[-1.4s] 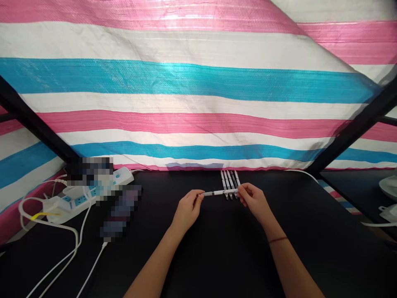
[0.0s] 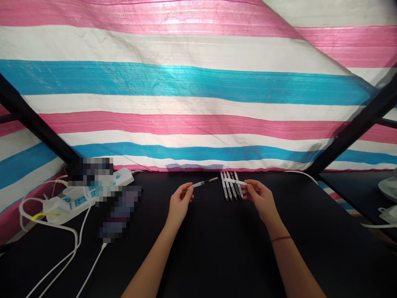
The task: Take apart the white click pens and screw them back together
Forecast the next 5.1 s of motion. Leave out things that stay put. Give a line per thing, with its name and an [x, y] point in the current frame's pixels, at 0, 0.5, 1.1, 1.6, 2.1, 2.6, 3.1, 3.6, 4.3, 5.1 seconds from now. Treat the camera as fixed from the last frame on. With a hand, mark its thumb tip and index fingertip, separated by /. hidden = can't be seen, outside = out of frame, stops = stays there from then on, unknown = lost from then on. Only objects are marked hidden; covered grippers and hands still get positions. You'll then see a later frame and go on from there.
white click pen: [233, 180] [224, 186] [218, 191] [218, 189] [217, 191] [217, 194] [217, 195] [226, 199] [226, 211] [225, 210]
left hand: [192, 188]/[192, 184] [196, 189]/[196, 185] [199, 192]/[200, 189] [199, 192]/[200, 189] [199, 191]/[199, 189] [199, 192]/[200, 191] [198, 191]/[200, 192] [219, 210]/[223, 214] [227, 215]/[231, 212] [226, 213]/[230, 214]
right hand: [246, 184]/[245, 183] [244, 184]/[242, 184] [237, 186]/[236, 195] [238, 186]/[236, 192] [235, 189]/[234, 190] [228, 197]/[225, 195] [228, 198]/[225, 193] [232, 191]/[235, 180] [227, 193]/[227, 187] [226, 195]/[225, 186]

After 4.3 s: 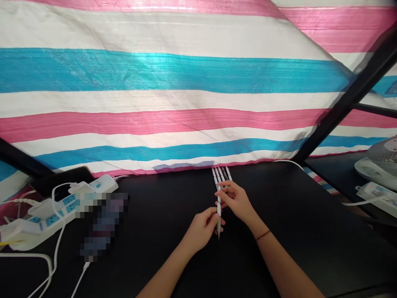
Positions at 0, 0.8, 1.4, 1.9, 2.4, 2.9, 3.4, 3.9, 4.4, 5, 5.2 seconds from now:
white click pen: [219, 210] [218, 209] [219, 208] [199, 194] [231, 175] [209, 191] [198, 199] [231, 179] stops
left hand: [220, 214]/[225, 210] [219, 212]/[224, 211] [221, 215]/[225, 214] [208, 201]/[207, 197] [199, 196]/[200, 193] [202, 197]/[195, 185] [193, 193]/[187, 183] [189, 193]/[181, 180] [190, 195]/[192, 189] [197, 198]/[195, 205] [196, 196]/[194, 202]
right hand: [219, 192]/[219, 185] [218, 194]/[217, 184] [218, 193]/[217, 184] [213, 200]/[211, 193] [231, 187]/[232, 190] [213, 204]/[215, 206] [209, 215]/[211, 218] [233, 190]/[234, 194] [238, 186]/[237, 190] [206, 203]/[207, 208] [205, 202]/[207, 208]

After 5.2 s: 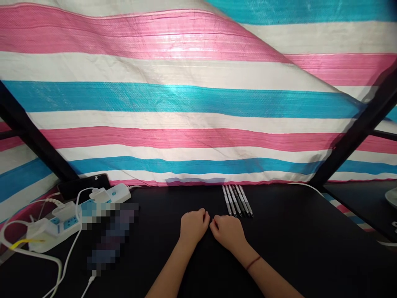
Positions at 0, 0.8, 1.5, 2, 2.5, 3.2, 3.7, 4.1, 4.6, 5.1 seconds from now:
bunch of click pens: [236, 200] [236, 200] [236, 200] [236, 200] [236, 200] [236, 200] [233, 195] [234, 197] [214, 235] [212, 237]
left hand: [206, 213]/[204, 220] [206, 212]/[203, 220] [206, 213]/[203, 222] [205, 213]/[202, 222] [205, 213]/[203, 222] [206, 213]/[203, 223] [207, 213]/[203, 223] [208, 214]/[204, 223] [201, 204]/[200, 198] [204, 212]/[205, 203]
right hand: [215, 220]/[218, 228] [216, 223]/[219, 232] [216, 222]/[220, 232] [216, 222]/[220, 232] [215, 221]/[219, 230] [214, 220]/[218, 230] [226, 198]/[240, 186] [234, 202]/[237, 197] [204, 227]/[205, 209] unknown

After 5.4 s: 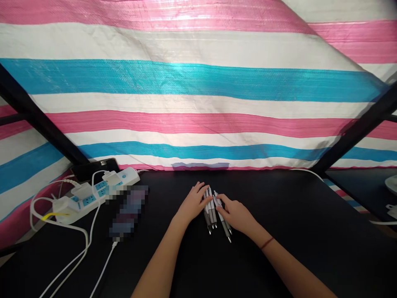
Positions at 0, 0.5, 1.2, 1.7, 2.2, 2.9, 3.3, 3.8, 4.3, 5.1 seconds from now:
bunch of click pens: [215, 213] [213, 213] [211, 212] [206, 211] [203, 210] stops
white click pen: hidden hidden [219, 206] [229, 207] [228, 196] [230, 193] [227, 194] [225, 187] [228, 189] [229, 189]
left hand: [210, 198]/[209, 186] [214, 195]/[214, 188] [213, 196]/[216, 187] [211, 203]/[217, 198] [210, 203]/[215, 196] [220, 199]/[222, 197] [219, 197]/[220, 201] [212, 191]/[215, 188] stops
right hand: [219, 206]/[217, 200] [218, 205]/[215, 201] [215, 220]/[214, 205] [227, 208]/[227, 209] [226, 199]/[233, 194] [234, 188]/[234, 197] [240, 187]/[240, 198] [247, 182]/[242, 184] [245, 183]/[244, 194] [246, 182]/[248, 194]

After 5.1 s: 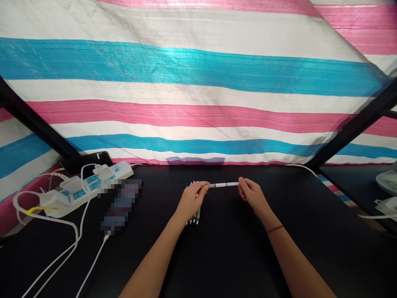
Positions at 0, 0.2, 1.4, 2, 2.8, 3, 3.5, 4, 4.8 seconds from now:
white click pen: [223, 185] [222, 184] [222, 185] [229, 175] [235, 175] [232, 175] [223, 181] stops
left hand: [207, 187]/[211, 184] [207, 187]/[210, 184] [206, 187]/[210, 184] [197, 179]/[203, 180] [199, 180]/[198, 177] [201, 182]/[200, 179] [205, 183]/[205, 186] [205, 185]/[206, 184] [205, 184]/[205, 182]
right hand: [240, 178]/[241, 189] [239, 180]/[239, 185] [238, 180]/[240, 190] [246, 176]/[246, 178] [253, 173]/[249, 176] [252, 174]/[249, 175] [243, 178]/[240, 177] [242, 178]/[240, 186] [240, 180]/[239, 184]

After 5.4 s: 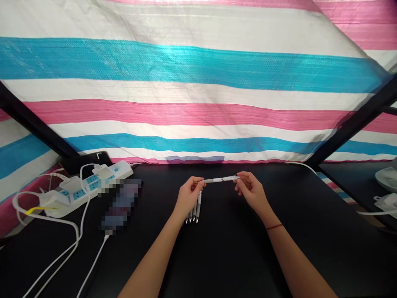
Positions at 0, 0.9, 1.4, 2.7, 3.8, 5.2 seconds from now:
white click pen: [221, 180] [232, 189] [229, 197] [229, 201] [230, 198] [230, 201]
left hand: [203, 182]/[204, 180] [225, 202]/[228, 203] [231, 205]/[235, 204] stops
right hand: [239, 179]/[237, 177] [241, 178]/[242, 172] [228, 189]/[229, 176] stops

